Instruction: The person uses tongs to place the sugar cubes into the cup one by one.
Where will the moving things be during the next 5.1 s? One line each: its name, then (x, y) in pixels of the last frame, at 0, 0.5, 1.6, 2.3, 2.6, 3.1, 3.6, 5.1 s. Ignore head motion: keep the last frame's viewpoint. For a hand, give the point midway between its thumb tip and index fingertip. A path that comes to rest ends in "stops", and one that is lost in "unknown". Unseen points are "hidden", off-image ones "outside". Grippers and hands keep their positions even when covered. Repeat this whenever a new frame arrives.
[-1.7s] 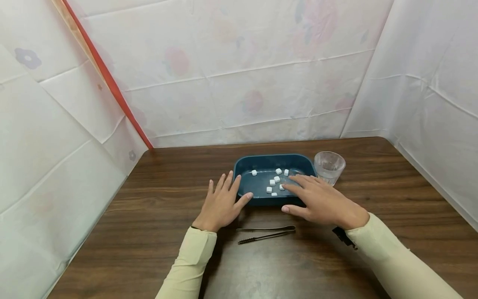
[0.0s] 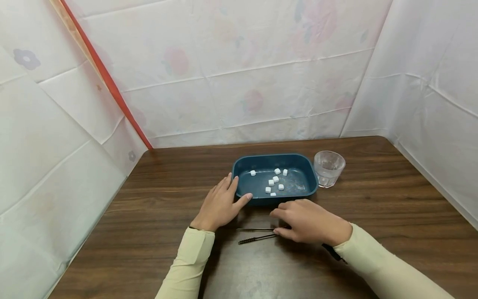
metal tongs: (266, 233) (266, 233) (269, 230) (269, 229) (271, 223) (273, 206) (276, 201) (286, 187)
right hand: (268, 226) (273, 233) (278, 232) (275, 232) (272, 225) (276, 212) (279, 206) (287, 192)

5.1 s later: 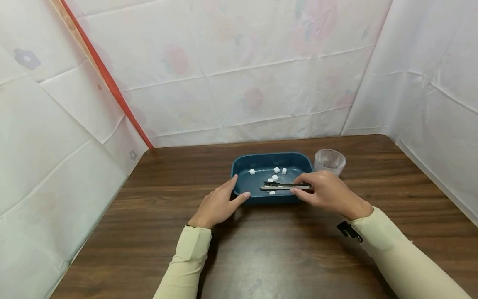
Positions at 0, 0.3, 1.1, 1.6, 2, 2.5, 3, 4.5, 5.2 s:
metal tongs: (285, 186) (288, 184) (291, 185) (293, 184) (294, 184) (294, 184) (294, 185) (294, 184) (296, 181)
right hand: (287, 191) (289, 189) (292, 188) (293, 187) (294, 187) (294, 187) (293, 188) (294, 187) (296, 185)

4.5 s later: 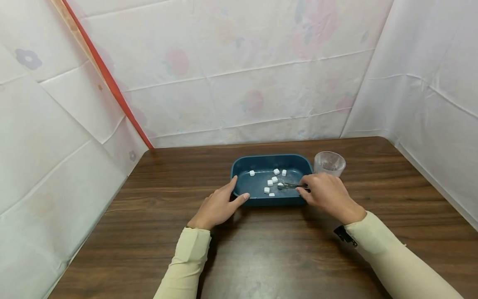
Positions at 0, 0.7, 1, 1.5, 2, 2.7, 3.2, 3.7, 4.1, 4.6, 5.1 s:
metal tongs: (294, 186) (295, 183) (297, 180) (302, 174) (308, 170) (322, 161) (331, 157) (334, 162) stops
white sugar cube: (280, 185) (281, 182) (284, 177) (289, 171) (293, 166) (307, 157) (317, 153) (323, 160) (323, 165) hidden hidden
right hand: (293, 189) (296, 187) (298, 184) (305, 179) (312, 175) (327, 164) (337, 161) (340, 166) (340, 170) (340, 173) (338, 167)

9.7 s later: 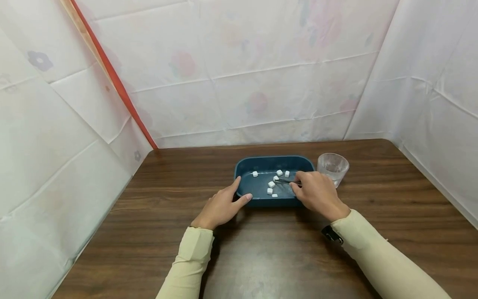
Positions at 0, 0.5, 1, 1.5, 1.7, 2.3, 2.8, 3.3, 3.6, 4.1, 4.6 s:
metal tongs: (288, 182) (289, 181) (291, 181) (295, 181) (296, 183) (292, 184) (294, 185) (295, 184) (297, 183) (301, 182) (306, 178)
white sugar cube: (276, 179) (276, 177) (279, 177) (281, 184) (281, 184) (281, 184) (281, 184) (282, 181) (284, 181) (288, 177) (293, 174)
right hand: (287, 185) (289, 184) (291, 185) (296, 185) (296, 186) (293, 188) (293, 189) (295, 187) (297, 187) (302, 185) (309, 182)

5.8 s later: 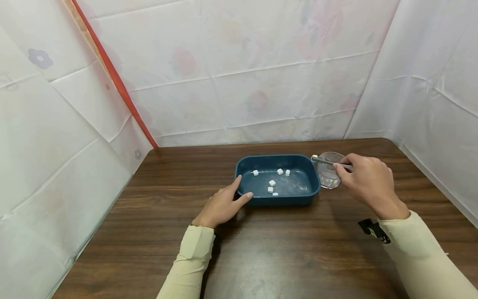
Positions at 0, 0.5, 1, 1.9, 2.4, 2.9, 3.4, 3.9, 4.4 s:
metal tongs: (332, 163) (338, 160) (345, 161) (344, 167) (341, 168) (340, 168) (340, 168) (341, 164) (342, 161)
white sugar cube: (314, 157) (321, 155) (329, 157) (329, 164) (328, 165) (327, 165) hidden hidden hidden
right hand: (335, 166) (342, 163) (348, 162) (347, 167) (345, 169) (343, 171) (344, 170) (345, 166) (345, 164)

